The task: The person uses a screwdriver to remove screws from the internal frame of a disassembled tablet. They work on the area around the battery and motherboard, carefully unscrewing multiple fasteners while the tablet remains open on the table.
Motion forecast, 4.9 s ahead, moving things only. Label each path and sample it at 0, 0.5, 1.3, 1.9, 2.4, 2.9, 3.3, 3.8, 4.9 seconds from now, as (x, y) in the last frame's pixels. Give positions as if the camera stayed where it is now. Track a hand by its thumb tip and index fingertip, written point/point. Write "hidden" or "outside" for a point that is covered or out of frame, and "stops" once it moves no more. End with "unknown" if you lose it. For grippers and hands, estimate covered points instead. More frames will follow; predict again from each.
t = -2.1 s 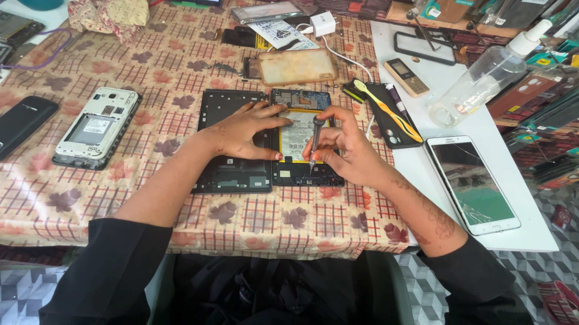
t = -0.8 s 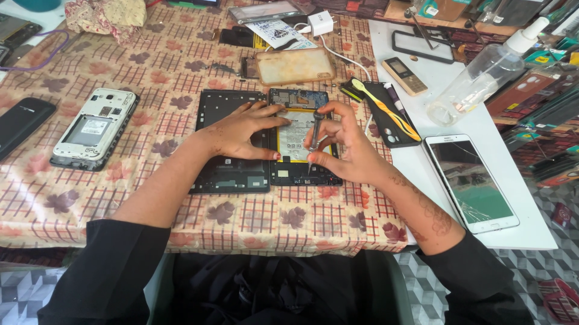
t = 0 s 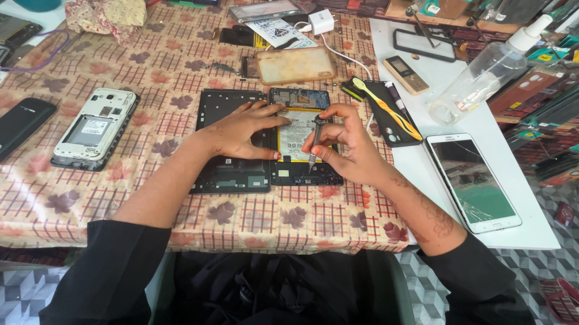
silver precision screwdriver: (315, 142) (317, 142) (354, 101) (358, 97) (346, 88) (347, 91) (352, 89) (350, 89) (345, 78)
open tablet with exposed battery: (304, 137) (304, 137) (304, 137) (304, 137) (305, 136) (307, 153) (306, 158) stops
left hand: (277, 161)/(289, 121) (276, 161)/(289, 121) (276, 162)/(287, 119) (276, 161)/(281, 109) (277, 159)/(280, 111) (271, 173)/(284, 129) (270, 142)/(265, 91) (263, 158)/(268, 115) (262, 170)/(275, 125)
right hand: (313, 150)/(323, 118) (315, 151)/(328, 119) (340, 109)/(377, 81) (347, 100)/(376, 85) (337, 104)/(368, 68) (341, 105)/(366, 64) (345, 103)/(373, 60) (342, 103)/(368, 62) (334, 103)/(359, 48)

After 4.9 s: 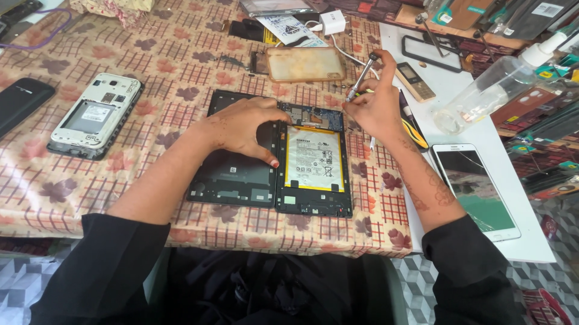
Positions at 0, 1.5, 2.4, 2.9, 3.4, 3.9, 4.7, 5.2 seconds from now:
right hand: (347, 104)/(378, 51) (348, 94)/(371, 61) (349, 90)/(372, 57) (350, 90)/(378, 55) (352, 88)/(388, 52) (354, 87)/(384, 52) (350, 90)/(375, 59) (351, 90)/(374, 58)

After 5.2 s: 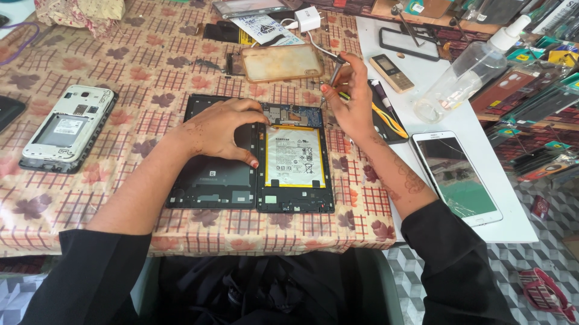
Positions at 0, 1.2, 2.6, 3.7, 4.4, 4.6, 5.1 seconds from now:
silver precision screwdriver: (332, 81) (307, 88) (321, 43) (327, 88) (324, 92) stops
left hand: (253, 169)/(266, 125) (255, 133)/(249, 127) (391, 290)/(447, 273) (280, 147)/(284, 128) (272, 144)/(274, 126) stops
right hand: (324, 87)/(343, 54) (307, 92)/(333, 61) (314, 41)/(341, 19) (321, 89)/(342, 54) (320, 92)/(338, 61) (320, 93)/(337, 62) (317, 97)/(335, 65)

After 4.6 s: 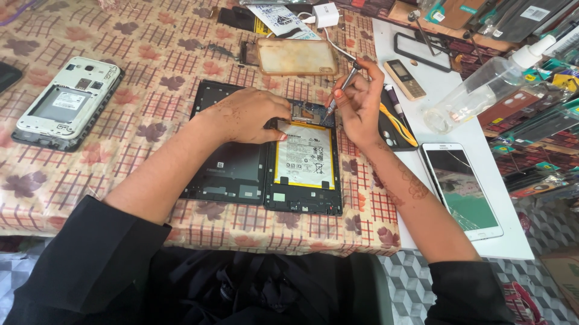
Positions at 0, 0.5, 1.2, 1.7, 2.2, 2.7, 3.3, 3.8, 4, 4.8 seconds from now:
left hand: (282, 141)/(286, 121) (283, 140)/(285, 121) (283, 139)/(285, 122) (284, 140)/(286, 123) (276, 137)/(276, 97) (277, 139)/(273, 92) (277, 137)/(273, 92) (275, 138)/(273, 95) stops

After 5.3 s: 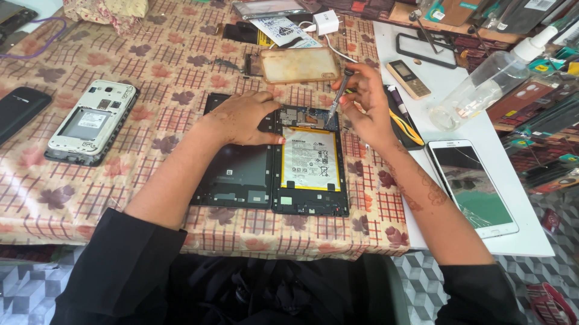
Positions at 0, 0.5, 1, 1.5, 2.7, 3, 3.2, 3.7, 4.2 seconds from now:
left hand: (280, 145)/(277, 105) (280, 144)/(277, 105) (280, 145)/(277, 105) (280, 145)/(276, 105) (278, 144)/(276, 105) (277, 144)/(275, 104) (278, 144)/(276, 106) (282, 141)/(280, 105) (293, 131)/(296, 116)
right hand: (340, 101)/(348, 66) (334, 101)/(346, 68) (337, 98)/(352, 63) (336, 101)/(349, 68) (332, 103)/(345, 72) (331, 103)/(344, 71) (335, 102)/(345, 72) (336, 101)/(346, 69) (335, 97)/(361, 65)

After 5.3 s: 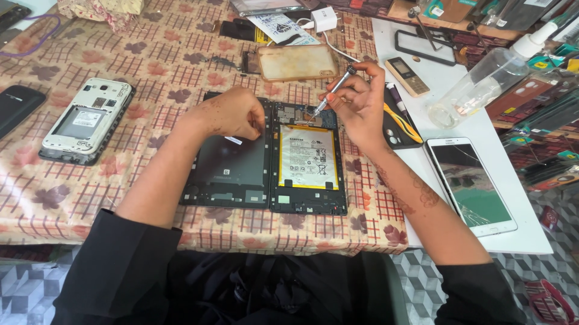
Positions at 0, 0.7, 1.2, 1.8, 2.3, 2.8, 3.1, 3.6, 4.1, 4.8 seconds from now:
silver precision screwdriver: (334, 90) (332, 93) (326, 94) (326, 95) (327, 93) (326, 94) (327, 94) (328, 93) (321, 91) (329, 93)
left hand: (252, 137)/(260, 130) (258, 115)/(269, 111) (260, 115)/(270, 107) (259, 109)/(264, 103) (261, 110)/(264, 102) (258, 112)/(263, 102) (259, 112)/(263, 101) (259, 113)/(263, 102) (274, 114)/(277, 106) (304, 139)/(309, 123)
right hand: (329, 97)/(353, 67) (327, 99)/(350, 69) (323, 100)/(341, 69) (321, 107)/(337, 69) (323, 103)/(341, 63) (320, 107)/(338, 70) (322, 108)/(340, 70) (324, 103)/(341, 66) (321, 105)/(335, 66) (324, 101)/(339, 63)

